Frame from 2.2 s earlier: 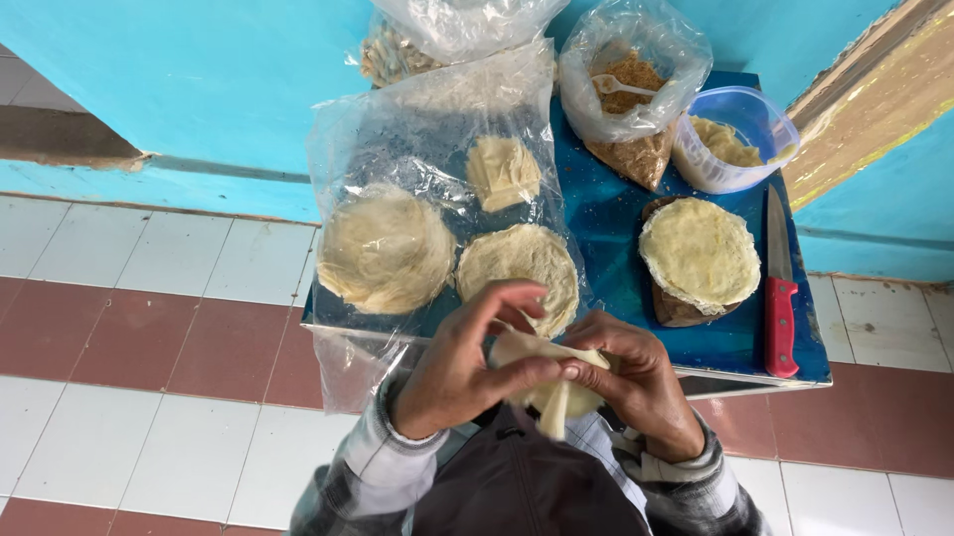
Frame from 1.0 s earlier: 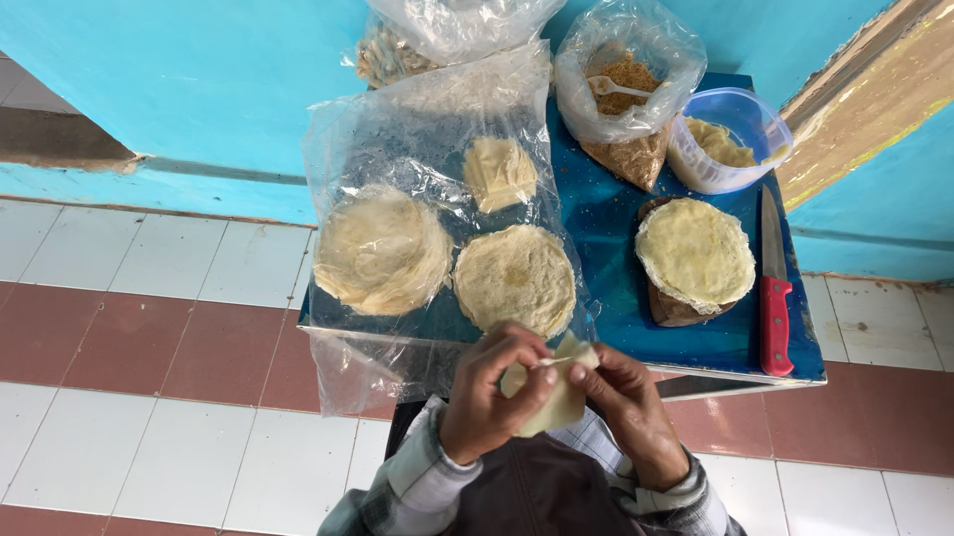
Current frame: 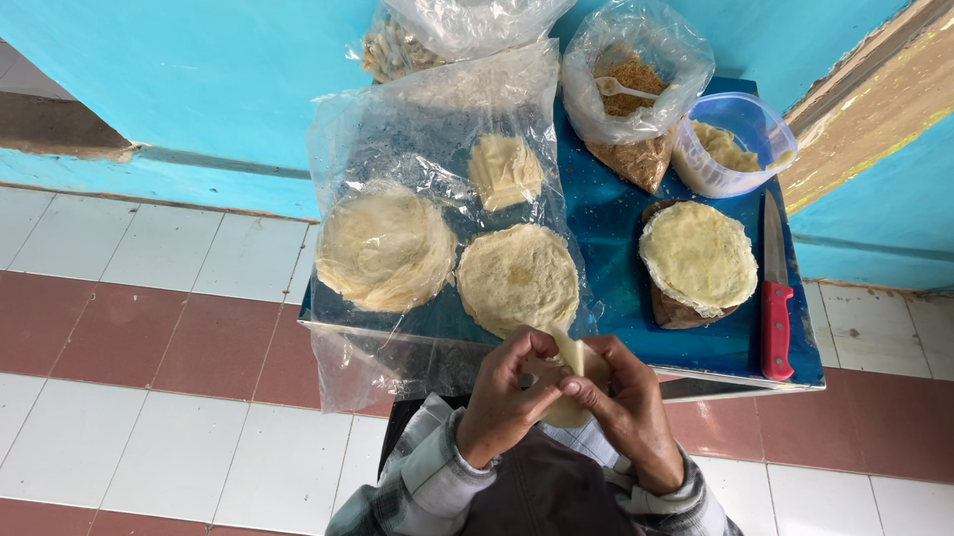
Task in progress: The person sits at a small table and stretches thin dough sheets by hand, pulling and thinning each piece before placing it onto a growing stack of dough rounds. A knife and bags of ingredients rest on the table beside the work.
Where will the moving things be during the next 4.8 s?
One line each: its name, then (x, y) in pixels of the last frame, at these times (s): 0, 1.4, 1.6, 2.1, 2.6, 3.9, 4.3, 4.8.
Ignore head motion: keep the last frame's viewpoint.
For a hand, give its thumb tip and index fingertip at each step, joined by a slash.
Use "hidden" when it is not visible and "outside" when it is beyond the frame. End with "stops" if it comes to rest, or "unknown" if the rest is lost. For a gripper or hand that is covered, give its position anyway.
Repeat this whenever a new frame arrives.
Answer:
thin round dough sheet: (569, 381) (598, 405) (597, 416) (612, 407) (610, 388) (640, 366) (658, 369) (657, 354)
torn thin dough sheet: hidden hidden hidden hidden hidden (560, 352) (541, 349) (526, 303)
left hand: (563, 378)/(553, 362) (578, 372)/(578, 360) (580, 373)/(588, 366) (600, 398)/(586, 377) (575, 379)/(566, 365) (538, 337)/(532, 342) (521, 335)/(513, 336) (534, 278)/(513, 275)
right hand: (569, 383)/(572, 355) (611, 384)/(604, 391) (618, 385)/(614, 392) (628, 374)/(619, 380) (638, 354)/(632, 358) (672, 331)/(662, 334) (683, 339)/(675, 343) (670, 329)/(659, 331)

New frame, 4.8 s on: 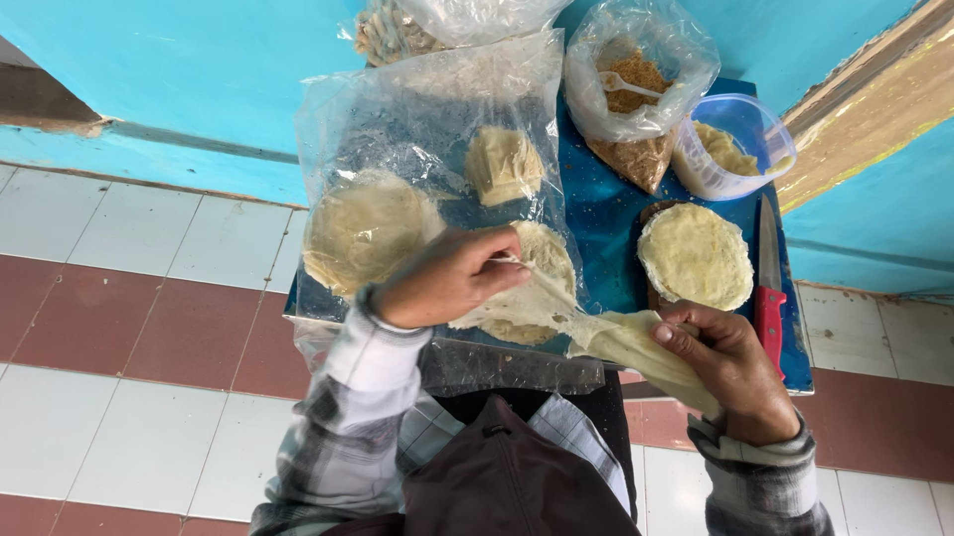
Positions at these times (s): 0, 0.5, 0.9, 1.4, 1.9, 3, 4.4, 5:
thin round dough sheet: (648, 354) (619, 330) (620, 325) (628, 327) (658, 345) (594, 357) (586, 363) (572, 359)
torn thin dough sheet: (522, 302) (514, 280) (532, 283) (522, 294) (498, 277) stops
left hand: (529, 276)/(508, 272) (577, 315)/(572, 287) (570, 308)/(562, 298) (543, 281)/(537, 279) (615, 347)/(616, 329) (591, 354)/(599, 343) (603, 370)/(591, 362) (589, 362)/(583, 353)
right hand: (663, 330)/(651, 331) (600, 295)/(595, 299) (621, 301)/(616, 297) (626, 306)/(617, 295) (657, 319)/(646, 312) (611, 351)/(621, 329) (619, 351)/(618, 350) (608, 354)/(617, 344)

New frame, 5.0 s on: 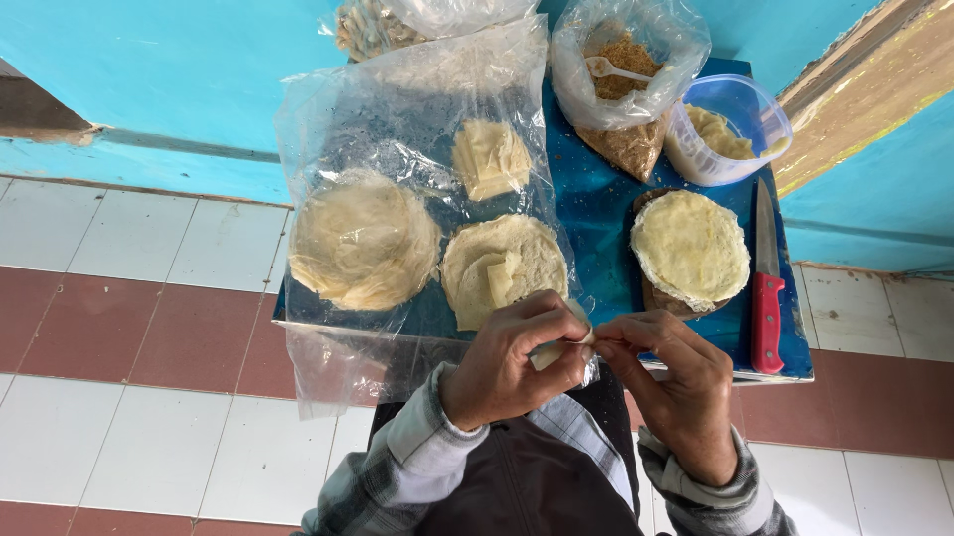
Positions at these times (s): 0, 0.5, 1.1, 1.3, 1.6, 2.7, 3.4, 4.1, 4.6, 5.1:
thin round dough sheet: (566, 354) (570, 343) (584, 276) (648, 315) (698, 289) (679, 260) (696, 230) stops
torn thin dough sheet: (490, 280) (490, 280) (490, 280) (490, 280) (490, 280) (490, 280) (513, 273) (546, 271) (633, 279) (681, 278)
red-handled knife: (768, 277) (768, 277) (768, 277) (768, 277) (768, 277) (758, 301) (776, 270) stops
left hand: (584, 357)/(577, 348) (572, 320)/(577, 326) (579, 284)/(588, 272) (654, 256)/(653, 252) (701, 232)/(692, 234) (654, 225)/(657, 178) (506, 305)/(493, 279) (487, 261)/(513, 240) (601, 268)/(621, 228) (656, 254)/(679, 214)
right hand: (604, 348)/(613, 337) (629, 308)/(611, 317) (629, 276)/(596, 249) (689, 301)/(677, 285) (737, 281)/(736, 274) (712, 244)/(726, 222) (526, 285)/(526, 252) (586, 286)/(577, 275) (664, 272)/(649, 260) (706, 265)/(695, 254)

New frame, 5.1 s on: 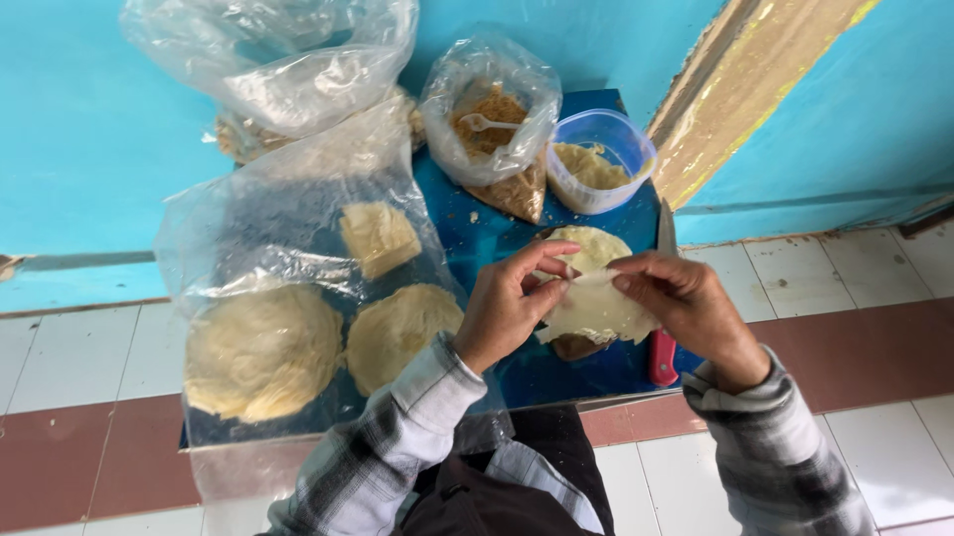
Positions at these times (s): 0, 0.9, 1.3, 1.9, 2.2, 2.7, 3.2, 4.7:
torn thin dough sheet: (596, 305) (585, 296) (585, 299) (583, 301) (585, 297) (586, 297) (578, 279) (596, 319)
left hand: (567, 288)/(578, 247) (554, 259)/(559, 235) (580, 257)/(591, 235) (567, 251)/(563, 240) (547, 277)/(549, 266) (547, 307)/(529, 305) (574, 288)/(560, 283) (594, 344)/(601, 282)
right hand: (621, 286)/(609, 276) (602, 260)/(600, 249) (603, 255)/(600, 243) (606, 263)/(607, 237) (651, 268)/(650, 252) (584, 401)/(581, 385) (564, 293)/(569, 270) (607, 297)/(606, 282)

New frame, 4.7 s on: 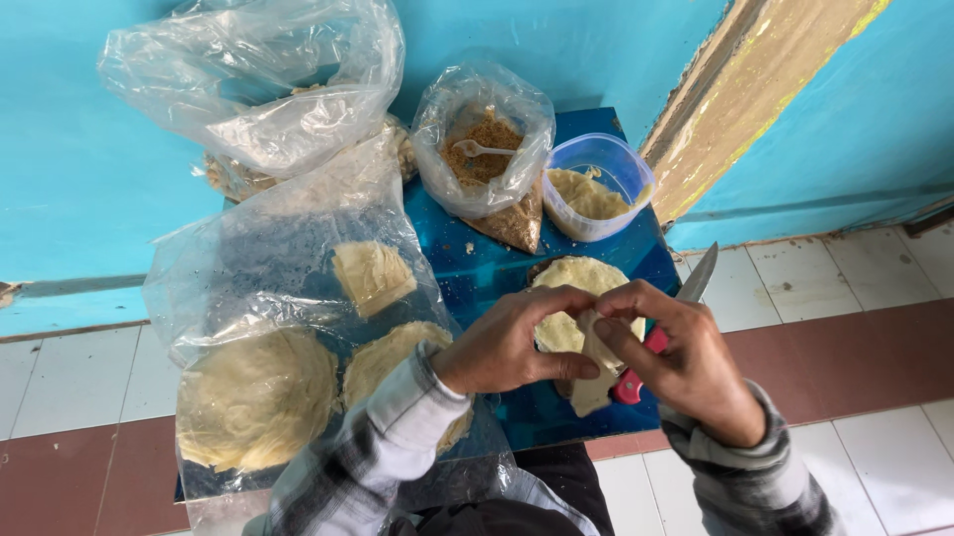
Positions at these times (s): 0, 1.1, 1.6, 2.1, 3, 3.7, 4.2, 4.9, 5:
torn thin dough sheet: (596, 357) (586, 318) stops
thin pale dough sheet: (388, 365) (388, 365) (388, 365) (388, 365) (388, 365) (405, 373) (438, 366) stops
left hand: (595, 382)/(600, 314) (577, 268)/(569, 266) (569, 272)/(558, 264) (414, 391)/(410, 376) (418, 446)/(413, 433) (393, 446)/(386, 426) (417, 432)/(408, 413) (440, 428)/(425, 408) (437, 430)/(426, 413)
right hand: (608, 329)/(606, 315) (618, 285)/(627, 279) (636, 291)/(641, 279) (557, 375)/(551, 355) (468, 440)/(459, 420) (415, 428)/(410, 413) (455, 393)/(456, 384) (476, 368)/(471, 354) (477, 366)/(466, 355)

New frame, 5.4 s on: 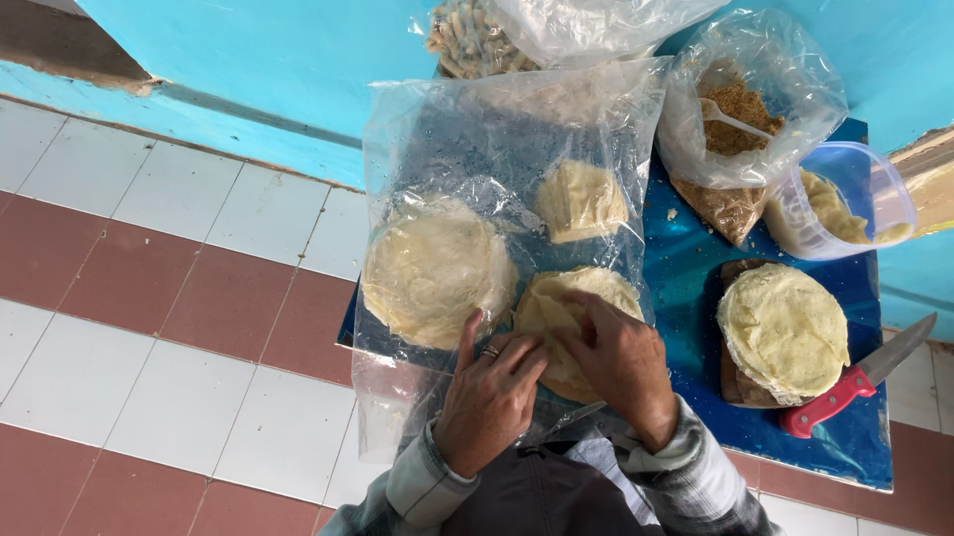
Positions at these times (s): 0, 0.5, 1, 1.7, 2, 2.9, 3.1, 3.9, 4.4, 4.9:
thin pale dough sheet: (574, 311) (578, 317) (582, 311) (579, 333) (589, 339) (687, 419) (758, 448) (848, 311) (749, 324) (741, 316)
left hand: (533, 372)/(543, 353) (533, 374)/(544, 352) (594, 378)/(583, 348) (556, 334)/(560, 312) (557, 340)/(564, 317) (545, 334)/(553, 309) (592, 340)/(604, 317) (818, 276)/(805, 268) (746, 272)/(731, 265) (718, 253)/(712, 252)
right hand: (558, 333)/(571, 299) (628, 320)/(621, 315) (612, 335)/(609, 302) (596, 305)/(612, 297) (624, 310)/(629, 298) (743, 417)/(753, 404) (776, 436)/(785, 418) (887, 311)/(909, 302) (785, 294)/(788, 291) (768, 297)/(783, 292)

